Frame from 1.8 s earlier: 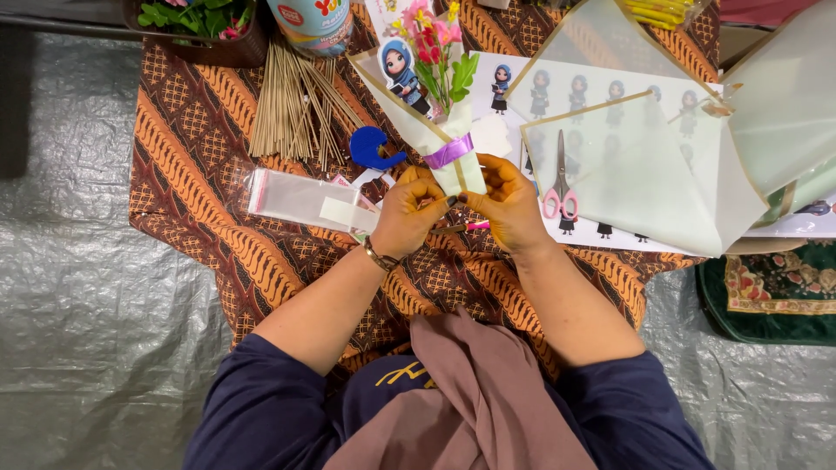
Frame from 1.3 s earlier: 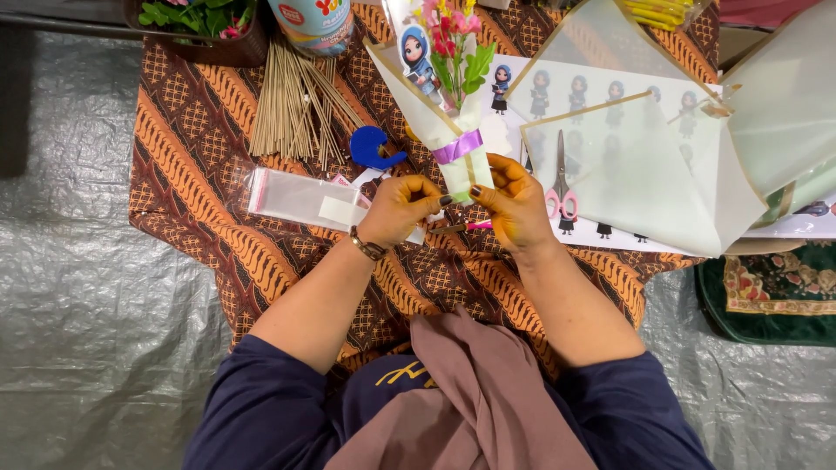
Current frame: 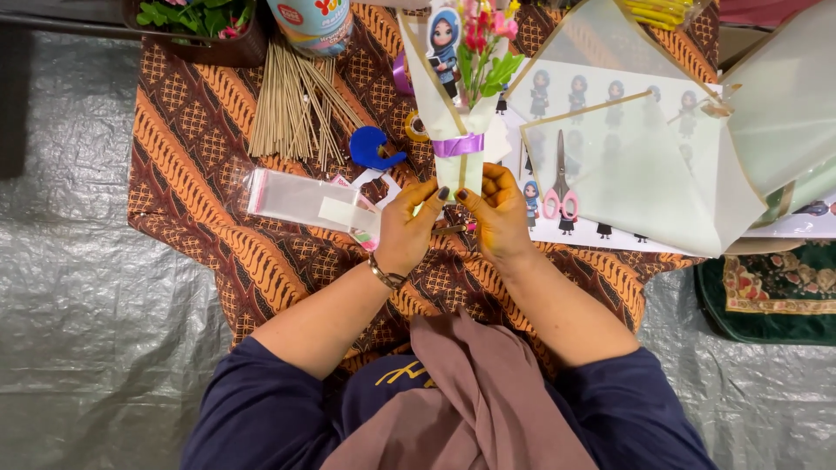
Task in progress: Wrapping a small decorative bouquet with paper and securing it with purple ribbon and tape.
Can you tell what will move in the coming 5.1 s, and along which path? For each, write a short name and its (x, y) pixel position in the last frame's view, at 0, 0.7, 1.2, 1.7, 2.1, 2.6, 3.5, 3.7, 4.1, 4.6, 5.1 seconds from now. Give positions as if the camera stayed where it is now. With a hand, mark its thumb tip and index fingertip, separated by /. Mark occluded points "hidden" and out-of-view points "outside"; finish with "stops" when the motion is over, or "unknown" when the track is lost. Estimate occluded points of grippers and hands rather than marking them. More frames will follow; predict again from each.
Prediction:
paper-wrapped flower bouquet: (458, 89) (448, 96) (446, 101) (448, 94) (435, 100) (434, 97) (465, 95) (459, 100) (459, 99) (461, 90) (439, 92)
left hand: (443, 196)/(440, 183) (438, 200)/(439, 208) (447, 206)/(445, 213) (446, 197)/(442, 202) (443, 195)/(440, 198) (440, 198)/(434, 203) (442, 196)/(437, 202) (442, 193)/(437, 198) (448, 190)/(433, 169) (459, 205)/(453, 200) (446, 201)/(441, 184)
right hand: (457, 192)/(476, 168) (478, 187)/(483, 170) (472, 186)/(482, 166) (473, 183)/(482, 161) (471, 187)/(479, 162) (472, 187)/(479, 162) (481, 188)/(495, 179) (477, 193)/(491, 183) (475, 196)/(489, 187) (477, 187)/(493, 181) (459, 196)/(473, 190)

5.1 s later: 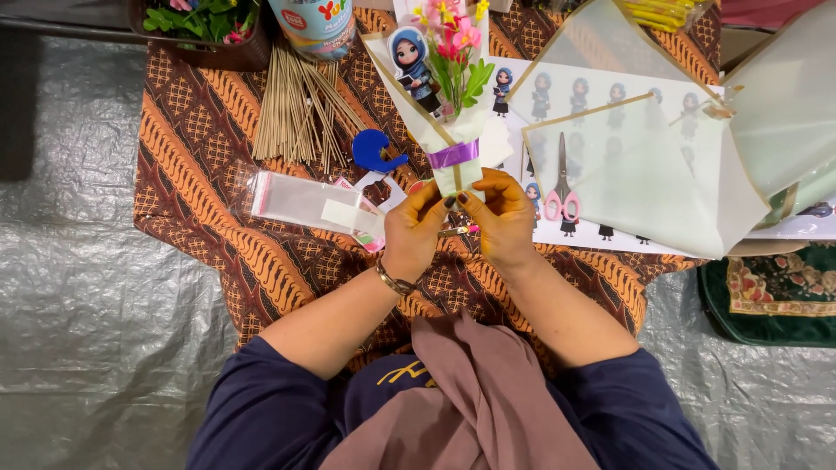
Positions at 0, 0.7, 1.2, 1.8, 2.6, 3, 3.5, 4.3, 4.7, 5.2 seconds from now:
paper-wrapped flower bouquet: (440, 94) (450, 104) (463, 108) (461, 106) (456, 117) (410, 113) (389, 137) (442, 211) (409, 175) (358, 143)
green ribbon on red spool: hidden hidden (446, 234) (462, 201) (452, 200) (458, 211) (452, 204) hidden hidden (442, 215)
left hand: (448, 202)/(442, 185) (463, 211)/(451, 198) (448, 211)/(445, 200) (438, 204)/(431, 195) (451, 197)/(433, 178) (447, 204)/(437, 189) (455, 204)/(446, 185) (448, 208)/(452, 185) (413, 207)/(423, 165) (441, 186)/(426, 193)
right hand: (460, 197)/(474, 191) (457, 205)/(471, 200) (468, 206)/(453, 190) (464, 208)/(465, 203) (456, 206)/(459, 201) (464, 203)/(458, 197) (460, 209)/(454, 194) (477, 198)/(469, 199) (448, 211)/(442, 193) (463, 203)/(442, 200)

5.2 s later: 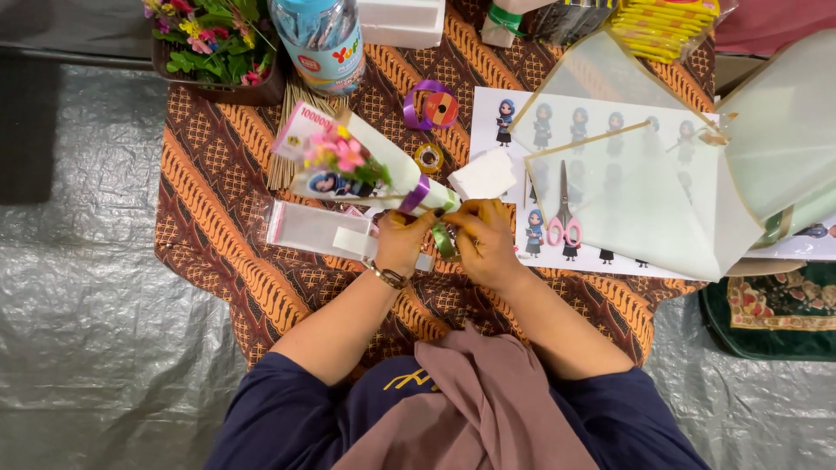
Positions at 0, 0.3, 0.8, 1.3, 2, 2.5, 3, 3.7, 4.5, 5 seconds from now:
paper-wrapped flower bouquet: (363, 167) (350, 159) (359, 139) (360, 133) (355, 133) (354, 133) (355, 132) (470, 189) (379, 98) (363, 90)
pink-handled scissors: (564, 215) (561, 201) (577, 207) (551, 214) (494, 236) (478, 251) (481, 258) (464, 256) (444, 223) (430, 218)
green ribbon on red spool: (444, 235) (426, 230) (418, 225) (420, 225) (417, 226) (415, 226) (421, 232) (409, 227) (393, 221) (393, 221)
left hand: (443, 207)/(429, 213) (421, 196)/(412, 202) (419, 191)/(411, 190) (426, 196)/(415, 181) (418, 196)/(410, 183) (429, 202)/(418, 185) (427, 216)/(414, 191) (417, 220)/(404, 203) (389, 189)/(384, 173) (384, 174)/(377, 162)
right hand: (464, 224)/(444, 222) (542, 224)/(545, 214) (578, 239)/(591, 226) (567, 227)/(571, 213) (504, 263)/(492, 236) (491, 273)/(476, 252) (496, 283)/(478, 259) (483, 277)/(473, 254) (463, 236)/(459, 210) (445, 227)/(447, 200)

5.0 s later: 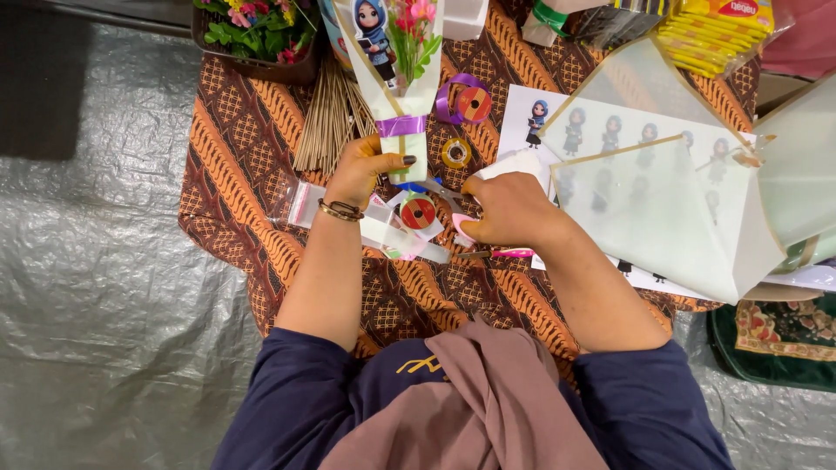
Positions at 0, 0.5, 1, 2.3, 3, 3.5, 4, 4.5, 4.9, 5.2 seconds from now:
paper-wrapped flower bouquet: (398, 72) (385, 69) (375, 70) (455, 141) (450, 141) (462, 143) (474, 146) (471, 146) (481, 155) (482, 155)
pink-handled scissors: (457, 213) (432, 216) (419, 209) (496, 244) stops
left hand: (411, 162)/(404, 149) (408, 155)/(399, 143) (409, 148)/(397, 139) (462, 234)/(465, 214) (442, 239)/(455, 213) (449, 239)/(461, 214) (455, 244)/(460, 224) (452, 240)/(459, 221) (441, 244)/(455, 226) (444, 246)/(458, 229)
right hand: (469, 223)/(473, 194) (448, 226)/(466, 202) (437, 221)/(459, 206) (503, 216)/(507, 218) (497, 226)/(499, 223) (480, 228)/(482, 207) (487, 224)/(488, 214) (485, 223)/(481, 219) (472, 251)/(477, 243) (481, 230)/(485, 224)

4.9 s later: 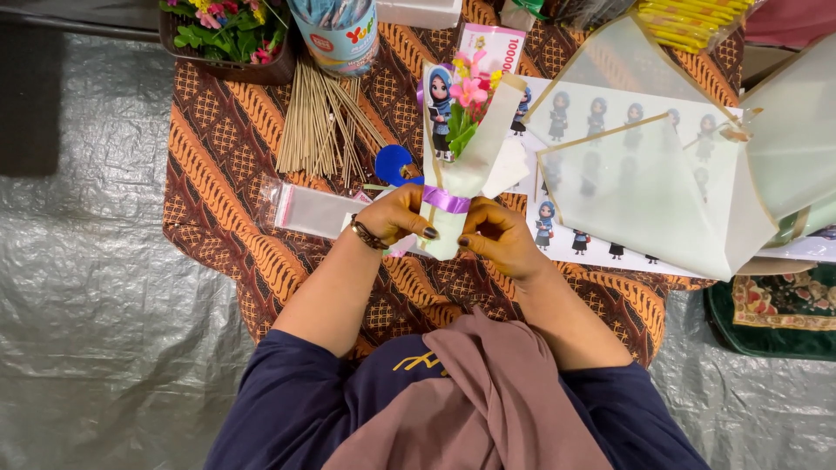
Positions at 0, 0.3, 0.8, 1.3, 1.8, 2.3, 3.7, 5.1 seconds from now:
paper-wrapped flower bouquet: (462, 141) (463, 141) (439, 124) (425, 122) (415, 117) (340, 134) (308, 93) (429, 133)
green ribbon on red spool: (406, 204) (406, 204) (406, 204) (406, 204) (406, 204) (406, 204) (419, 198) (469, 213)
left hand: (428, 234)/(441, 215) (430, 236)/(443, 218) (448, 224)/(449, 204) (463, 210)/(450, 196) (453, 209)/(443, 190) (418, 184)/(410, 164) (387, 148)/(369, 130) (435, 216)/(452, 193)
right hand: (457, 239)/(462, 230) (467, 217)/(470, 211) (481, 211)/(497, 198) (483, 203)/(494, 200) (483, 201)/(498, 190) (475, 202)/(485, 191) (420, 210)/(426, 183) (480, 209)/(484, 207)

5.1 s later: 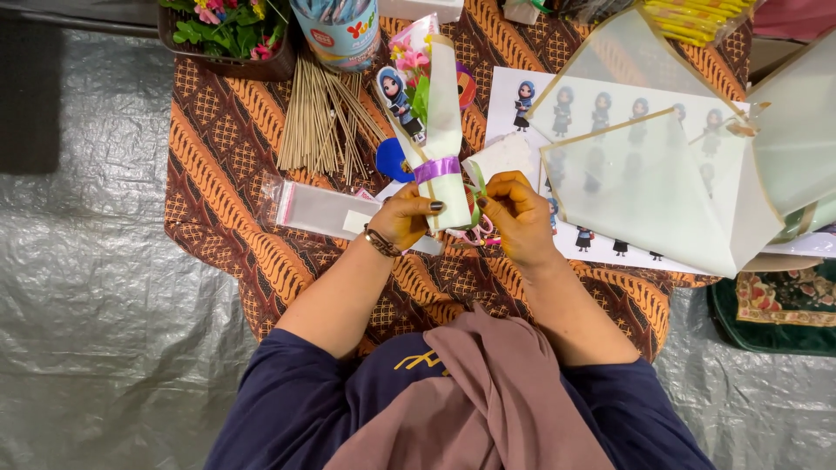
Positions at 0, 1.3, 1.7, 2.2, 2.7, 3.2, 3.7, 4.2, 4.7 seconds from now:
paper-wrapped flower bouquet: (428, 124) (416, 130) (387, 132) (377, 131) (373, 130) (396, 127) (372, 107) (392, 109) (437, 129)
green ribbon on red spool: (468, 206) (457, 178) (445, 161) (438, 154) (439, 149) (459, 164) (444, 147) (447, 164) (478, 210)
left hand: (434, 209)/(452, 185) (417, 170)/(435, 166) (405, 158)/(424, 157) (401, 152)/(420, 151) (395, 148)/(416, 148) (414, 158)/(435, 157) (407, 159)/(417, 148) (401, 175)/(417, 153) (425, 217)/(450, 188)
right hand: (479, 202)/(484, 200) (504, 177)/(507, 180) (491, 202)/(494, 202) (490, 191)/(496, 192) (529, 189)/(520, 174) (451, 202)/(475, 149) (450, 185)/(470, 124) (481, 195)/(474, 174) (471, 230)/(475, 179)

